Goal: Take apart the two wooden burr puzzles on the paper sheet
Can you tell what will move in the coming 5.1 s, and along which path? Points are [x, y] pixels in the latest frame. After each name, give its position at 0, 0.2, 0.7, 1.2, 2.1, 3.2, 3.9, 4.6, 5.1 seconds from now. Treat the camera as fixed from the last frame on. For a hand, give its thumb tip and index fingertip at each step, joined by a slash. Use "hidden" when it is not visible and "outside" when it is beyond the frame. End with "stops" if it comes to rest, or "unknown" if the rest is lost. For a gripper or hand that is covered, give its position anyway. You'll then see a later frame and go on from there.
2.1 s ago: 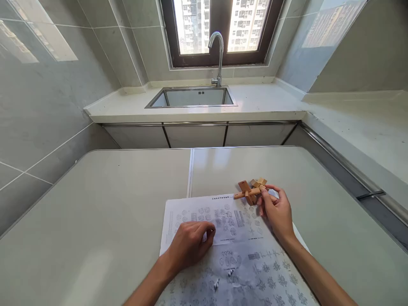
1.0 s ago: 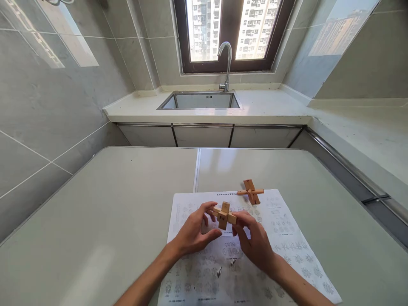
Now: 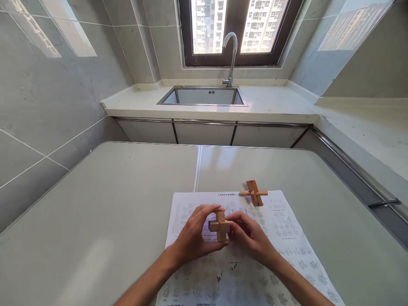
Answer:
light wooden notched puzzle bar: [221, 226] [220, 229] [221, 231] [225, 244] [228, 248] [225, 244] [203, 206] [197, 201] [197, 201]
light wooden notched puzzle bar: hidden hidden hidden [223, 236] [230, 248] [229, 246] [229, 220] [225, 221] [221, 226]
left hand: [226, 241]/[222, 209] [231, 255]/[224, 215] [232, 259]/[228, 217] [224, 280]/[236, 230] [228, 296]/[239, 232] [224, 289]/[236, 230] [209, 212]/[207, 195] [211, 228]/[219, 201] [222, 245]/[227, 210]
right hand: [230, 223]/[225, 225] [227, 237]/[223, 239] [222, 238]/[227, 246] [226, 255]/[231, 273] [227, 246]/[235, 269] [225, 245]/[228, 262] [233, 220]/[235, 236] [233, 219]/[230, 237] [229, 229]/[225, 243]

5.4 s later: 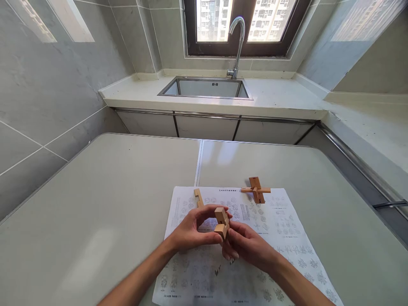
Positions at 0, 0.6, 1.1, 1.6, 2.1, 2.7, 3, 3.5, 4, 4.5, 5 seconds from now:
light wooden notched puzzle bar: [199, 198] [199, 198] [199, 198] [199, 198] [201, 198] [202, 198] [211, 205] [216, 213] [212, 217] [194, 203] [184, 202]
light wooden notched puzzle bar: [221, 223] [222, 225] [223, 225] [211, 201] [193, 189] [195, 194] [206, 206] [210, 215] [206, 219] [189, 206] [183, 204]
light wooden puzzle bar with black mark: [219, 222] [215, 219] [214, 221] [220, 228] [226, 215] [229, 211] [229, 210] [223, 212] [219, 216] [199, 200] [190, 200]
left hand: [223, 243]/[228, 210] [226, 249]/[227, 209] [228, 245]/[226, 211] [216, 213]/[210, 193] [198, 194]/[192, 180] [197, 201]/[199, 183] [208, 218]/[213, 194] [218, 226]/[220, 202] [219, 230]/[220, 203] [200, 207]/[203, 190] [190, 209]/[198, 193]
right hand: [227, 228]/[223, 241] [220, 235]/[223, 239] [222, 234]/[229, 242] [221, 235]/[227, 240] [229, 221]/[235, 227] [232, 216]/[238, 222] [233, 215]/[237, 220] [228, 223]/[226, 217] [227, 225]/[223, 222] stops

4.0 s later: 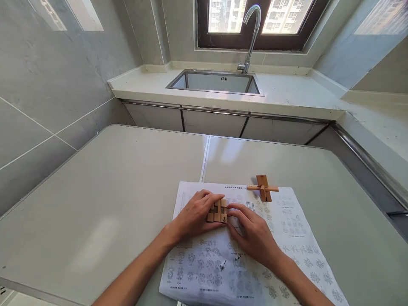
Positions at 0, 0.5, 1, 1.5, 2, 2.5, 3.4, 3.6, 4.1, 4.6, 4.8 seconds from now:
light wooden notched puzzle bar: [217, 212] [199, 197] [189, 196] stops
light wooden notched puzzle bar: [211, 213] [194, 199] [188, 197] [183, 195] stops
light wooden puzzle bar with black mark: [224, 211] [204, 194] [195, 194] stops
left hand: [223, 224]/[226, 198] [204, 201]/[209, 184] [195, 203]/[204, 187] [230, 239]/[246, 224] [227, 235]/[246, 216] [227, 230]/[246, 216] stops

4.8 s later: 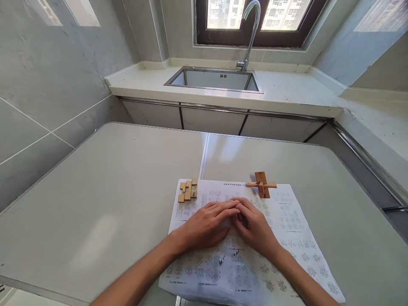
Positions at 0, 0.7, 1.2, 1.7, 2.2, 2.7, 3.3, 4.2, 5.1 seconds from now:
brown flat slotted puzzle slat: [263, 185] [263, 185] [261, 182] [247, 183] [230, 205] [228, 211] [226, 214] [223, 215] [223, 217]
brown flat notched puzzle slat: [261, 185] [261, 185] [261, 185] [249, 183] [235, 208] [232, 213] [230, 216] [228, 218] [228, 219]
brown flat notched puzzle slat: hidden hidden hidden hidden [236, 205] [234, 211] [232, 213] [231, 214] [232, 218]
left hand: [226, 226]/[242, 212] [226, 226]/[239, 207] [227, 226]/[238, 209] [228, 226]/[239, 210] [233, 229]/[226, 189] [234, 238]/[234, 193] [234, 239]/[232, 198] [230, 237]/[228, 203] [229, 234]/[229, 204]
right hand: [234, 214]/[227, 212] [244, 203]/[247, 188] [248, 200]/[258, 180] [248, 198]/[246, 189] [248, 203]/[248, 220] [241, 206]/[243, 224] [239, 209]/[240, 225] [238, 212]/[235, 218] [237, 212]/[234, 215]

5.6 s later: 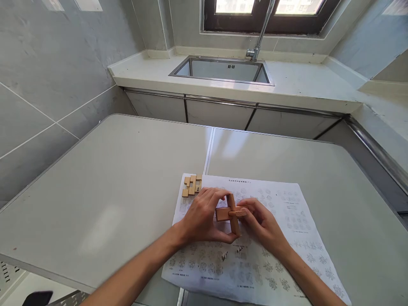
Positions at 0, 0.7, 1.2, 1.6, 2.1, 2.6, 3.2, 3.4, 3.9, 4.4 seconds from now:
brown flat slotted puzzle slat: [228, 213] [228, 213] [228, 220] [229, 223] [253, 200] [238, 201] [231, 196] stops
brown flat notched puzzle slat: [233, 215] [231, 213] [233, 212] [234, 216] [232, 212] [234, 214] hidden hidden hidden [245, 210]
brown flat notched puzzle slat: [237, 213] [234, 213] [236, 216] [236, 219] [233, 214] [232, 212] [235, 202] [238, 206] [239, 211] [234, 210]
left hand: [233, 230]/[234, 200] [235, 232]/[231, 198] [237, 231]/[234, 194] [239, 241]/[238, 198] [236, 235]/[232, 195] [241, 238]/[241, 197] [231, 210]/[244, 204] [235, 218]/[246, 203] [234, 215]/[251, 211] [231, 207]/[246, 217]
right hand: [243, 208]/[237, 207] [243, 214]/[238, 212] [239, 224]/[233, 206] [243, 224]/[235, 214] [263, 198]/[258, 198] [246, 202]/[245, 201] [245, 202]/[243, 198] [248, 206]/[245, 197] [246, 211]/[240, 209] [248, 210]/[245, 213]

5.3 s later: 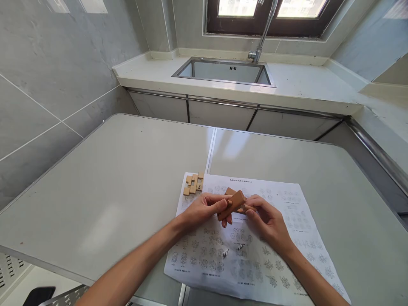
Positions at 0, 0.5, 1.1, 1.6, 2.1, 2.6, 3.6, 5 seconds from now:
brown flat notched puzzle slat: [242, 208] [240, 206] [242, 204] [240, 203] [241, 204] [240, 203] [241, 203] [248, 187]
brown flat notched puzzle slat: [231, 205] [227, 201] [227, 202] [226, 199] [226, 199] [226, 198] [226, 197] [240, 222]
left hand: [229, 201]/[236, 214] [225, 196]/[234, 207] [225, 198]/[236, 208] [225, 195]/[235, 204] [225, 195]/[235, 199] [225, 194]/[236, 197] [224, 194]/[233, 203] [238, 224]/[238, 221]
right hand: [247, 209]/[245, 211] [248, 209]/[245, 212] [247, 210]/[244, 211] [248, 209]/[247, 215] [248, 208]/[246, 217] [249, 208]/[248, 216] [251, 207]/[249, 215] [260, 191]/[257, 196]

